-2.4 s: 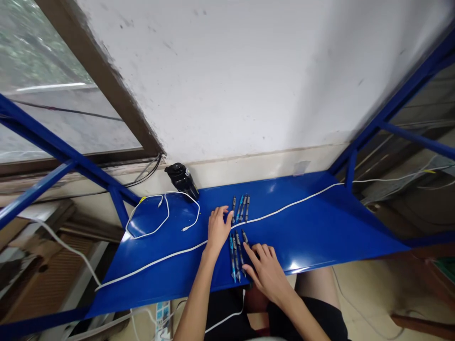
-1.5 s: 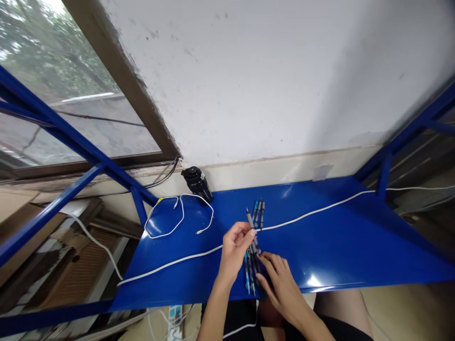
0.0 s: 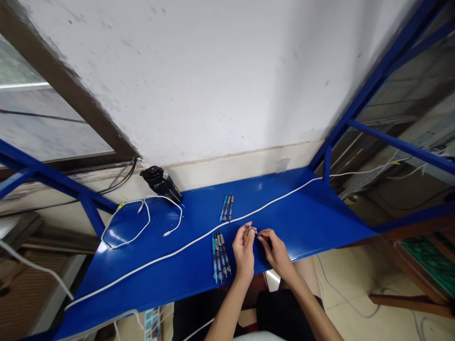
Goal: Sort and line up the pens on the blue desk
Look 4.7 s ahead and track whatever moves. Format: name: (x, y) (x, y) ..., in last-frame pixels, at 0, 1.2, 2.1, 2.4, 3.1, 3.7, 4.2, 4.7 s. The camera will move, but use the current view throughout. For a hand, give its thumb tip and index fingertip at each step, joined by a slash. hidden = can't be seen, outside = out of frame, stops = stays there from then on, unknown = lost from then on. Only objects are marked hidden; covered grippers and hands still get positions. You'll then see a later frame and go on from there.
left hand: (251, 229)/(251, 226) (238, 229)/(239, 226) (231, 231)/(232, 228) (232, 231)/(233, 227) (253, 230)/(254, 229) (253, 230)/(257, 229) (251, 230)/(255, 228) (250, 230)/(254, 226)

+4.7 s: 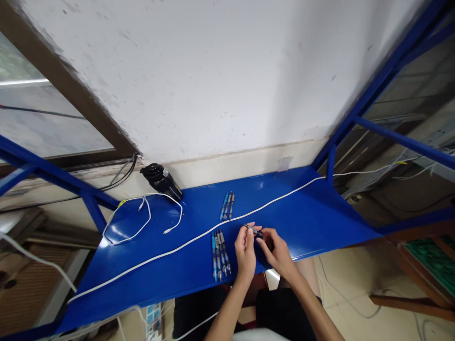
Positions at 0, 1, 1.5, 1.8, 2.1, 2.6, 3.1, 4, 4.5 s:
gray and black pen: (257, 233) (259, 233) (259, 233) (258, 233) (258, 233) (258, 234) (254, 237) (245, 256) (252, 252)
left hand: (250, 229)/(255, 225) (254, 230)/(260, 229) (254, 230)/(260, 229) (254, 230)/(260, 229) (254, 230)/(260, 229) (254, 230)/(259, 229) (249, 231)/(252, 230) (238, 245)/(240, 243) (246, 262)/(245, 249)
right hand: (262, 239)/(260, 236) (263, 239)/(261, 242) (262, 239)/(260, 241) (263, 239)/(259, 241) (263, 239)/(261, 245) (261, 240)/(258, 240) (262, 245)/(261, 245) (254, 263)/(250, 261) (264, 240)/(263, 244)

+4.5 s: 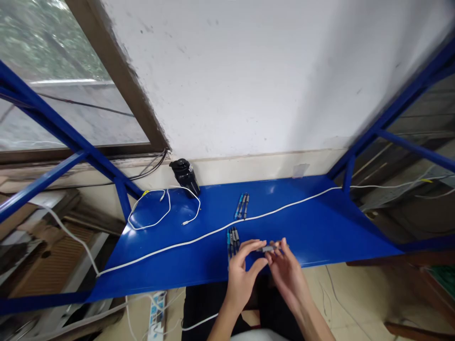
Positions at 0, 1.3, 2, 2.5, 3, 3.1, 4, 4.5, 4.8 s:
gray and black pen: (270, 249) (320, 236) (248, 243) (241, 246) stops
gray and black pen: (247, 207) (247, 207) (247, 207) (247, 207) (249, 206) (249, 205) (253, 203) (256, 247) (262, 268)
left hand: (265, 258)/(263, 245) (215, 243)/(214, 239) (216, 244)/(218, 239) (236, 275)/(238, 248) (239, 264)/(237, 246) (237, 262)/(235, 247) (234, 261)/(234, 250) (236, 259)/(236, 239) (261, 255)/(265, 254)
right hand: (282, 239)/(279, 244) (347, 224)/(345, 241) (250, 259)/(245, 244) (244, 254)/(238, 244) (235, 205)/(239, 206) (235, 205)/(239, 206) (247, 201)/(256, 210) (257, 248)/(254, 257) (264, 268)/(264, 289)

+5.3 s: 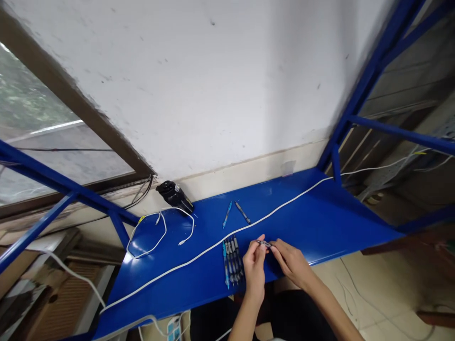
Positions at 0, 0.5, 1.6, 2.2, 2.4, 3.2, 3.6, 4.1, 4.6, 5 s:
left hand: (263, 244)/(263, 238) (265, 242)/(267, 242) (253, 240)/(257, 237) (247, 240)/(249, 236) (248, 240)/(252, 236) (270, 243)/(272, 243) (268, 243)/(272, 242) (268, 242)/(272, 241) (267, 243)/(269, 238) (264, 242)/(268, 238)
right hand: (273, 251)/(267, 249) (277, 251)/(270, 246) (277, 249)/(268, 243) (280, 246)/(273, 241) (280, 246)/(273, 242) (280, 249)/(278, 249) (278, 251)/(274, 244) (278, 251)/(270, 246) stops

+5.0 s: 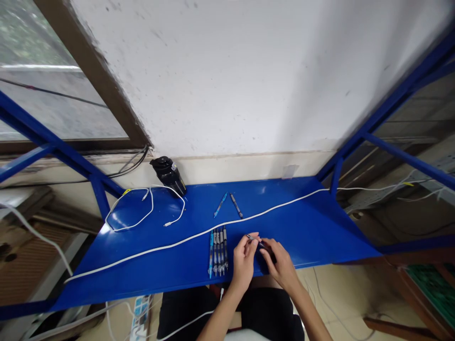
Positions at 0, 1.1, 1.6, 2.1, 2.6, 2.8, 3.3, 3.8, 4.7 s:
gray and black pen: (259, 243) (283, 262) (321, 270) (294, 255) (234, 249) (226, 249) (224, 246) stops
gray and black pen: (237, 206) (237, 206) (237, 206) (237, 206) (237, 206) (237, 206) (237, 206) (236, 199) (233, 252)
left hand: (256, 239)/(259, 235) (259, 281)/(258, 263) (193, 261)/(195, 254) (196, 257)/(196, 250) (194, 258)/(196, 251) (195, 257)/(196, 251) (213, 279)/(209, 253) (215, 278)/(208, 252) (211, 256)/(215, 241)
right hand: (264, 251)/(260, 244) (298, 245)/(292, 247) (341, 255)/(336, 275) (315, 240)/(310, 252) (240, 264)/(235, 249) (232, 268)/(226, 250) (234, 243)/(231, 233) (237, 207)/(238, 207) (237, 256)/(233, 258)

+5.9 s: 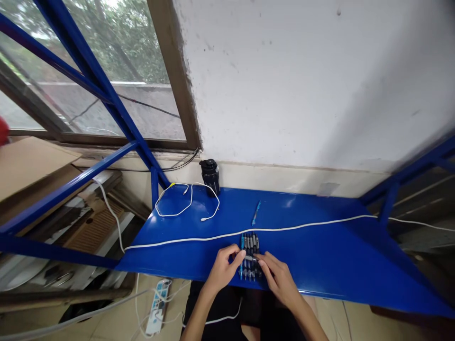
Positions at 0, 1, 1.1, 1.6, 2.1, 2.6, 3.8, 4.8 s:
gray and black pen: (252, 259) (253, 258) (252, 258) (253, 254) (250, 253) (246, 246) (246, 246) (256, 258)
left hand: (244, 250)/(238, 263) (243, 249)/(235, 264) (243, 249)/(235, 267) (245, 251)/(246, 253) (239, 245)/(239, 252) (229, 238)/(232, 242) (228, 238)/(232, 240) (249, 257)/(250, 253)
right hand: (261, 264)/(253, 257) (260, 265)/(254, 255) (261, 264)/(253, 257) (262, 261)/(254, 254) (263, 260)/(255, 254) (266, 256)/(260, 252) (266, 257)/(261, 253) (262, 262)/(259, 261)

